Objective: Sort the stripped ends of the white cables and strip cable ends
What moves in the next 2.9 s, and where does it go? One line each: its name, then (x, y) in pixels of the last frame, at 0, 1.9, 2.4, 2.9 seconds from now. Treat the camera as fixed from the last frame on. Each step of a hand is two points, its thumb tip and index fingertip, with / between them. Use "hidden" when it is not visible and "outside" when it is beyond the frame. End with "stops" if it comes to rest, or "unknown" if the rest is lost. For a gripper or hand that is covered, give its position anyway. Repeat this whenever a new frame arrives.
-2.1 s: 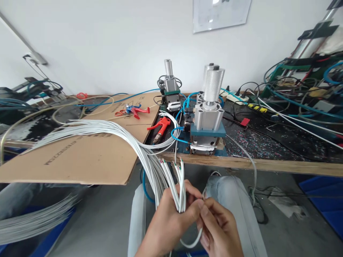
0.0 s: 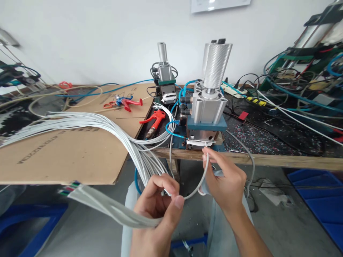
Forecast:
bundle of white cables: (137, 156) hidden (119, 165) (93, 187)
single white cable: (201, 182) (204, 207) (186, 226) hidden
right hand: (208, 158)/(204, 150) (208, 210)/(196, 204) (202, 235)/(178, 232) (167, 212)/(168, 196)

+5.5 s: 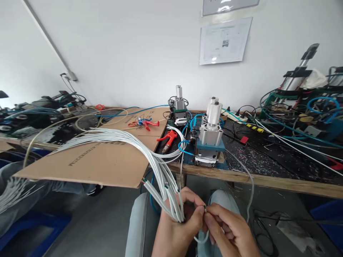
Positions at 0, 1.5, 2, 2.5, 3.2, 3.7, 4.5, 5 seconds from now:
bundle of white cables: (154, 161) (154, 164) (156, 164) (158, 165) (158, 165) (160, 166) (158, 162) (159, 165)
single white cable: (205, 236) hidden hidden (198, 241) (196, 244) (197, 244) (205, 232) (208, 202)
left hand: (204, 205)/(203, 211) (198, 241)/(195, 237) (196, 234)/(196, 232) (206, 200)/(201, 213) (205, 207)/(200, 215) (206, 208)/(202, 214) (203, 198)/(197, 211) (184, 188)/(183, 194)

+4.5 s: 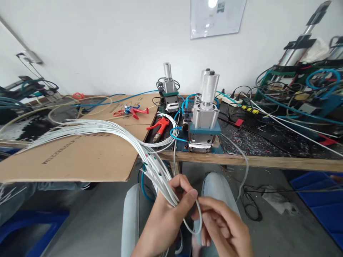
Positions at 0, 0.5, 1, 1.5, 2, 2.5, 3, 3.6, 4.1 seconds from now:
bundle of white cables: (144, 151) (144, 155) (144, 153) (142, 154) (139, 158) (146, 158) (156, 173) (153, 171) (153, 169)
single white cable: (200, 223) (202, 191) (199, 182) (198, 183) (198, 188) (199, 186) (199, 186) (196, 185) (195, 186)
left hand: (197, 187)/(190, 201) (174, 179)/(175, 185) (172, 182)/(173, 190) (175, 186)/(173, 197) (168, 191)/(169, 202) (171, 190)/(172, 201) (168, 192)/(169, 204) (168, 195)/(167, 206) (166, 196)/(168, 209)
right hand: (202, 213)/(194, 208) (212, 169)/(206, 163) (207, 159)/(202, 153) (206, 158)/(200, 153) (207, 160)/(201, 154) (208, 159)/(202, 153) (208, 157)/(202, 151) stops

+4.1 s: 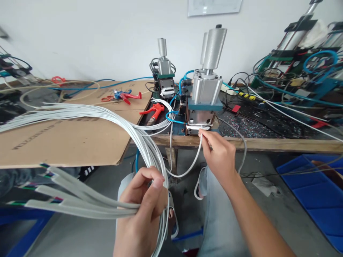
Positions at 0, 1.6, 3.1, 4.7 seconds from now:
bundle of white cables: (145, 145) (130, 127) hidden hidden
single white cable: (192, 164) (200, 181) hidden hidden
left hand: (160, 173)/(162, 186) (189, 156)/(190, 157) unknown
right hand: (203, 136)/(198, 131) (203, 171)/(198, 159) (171, 184)/(166, 179) (201, 201)/(193, 197)

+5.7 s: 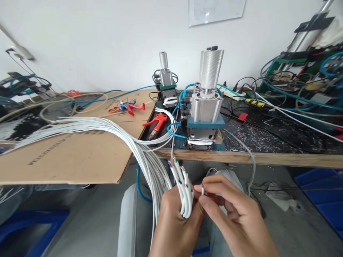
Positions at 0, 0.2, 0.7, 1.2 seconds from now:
bundle of white cables: (144, 157) (144, 156) (145, 156) (138, 149)
single white cable: (203, 193) (212, 191) (198, 225) (197, 212)
left hand: (208, 191)/(199, 213) (209, 201)/(200, 210) (198, 200)/(203, 208) (196, 208)/(199, 213)
right hand: (204, 197)/(197, 196) (208, 192)/(200, 197) (198, 209)/(190, 219) (193, 213)/(193, 229)

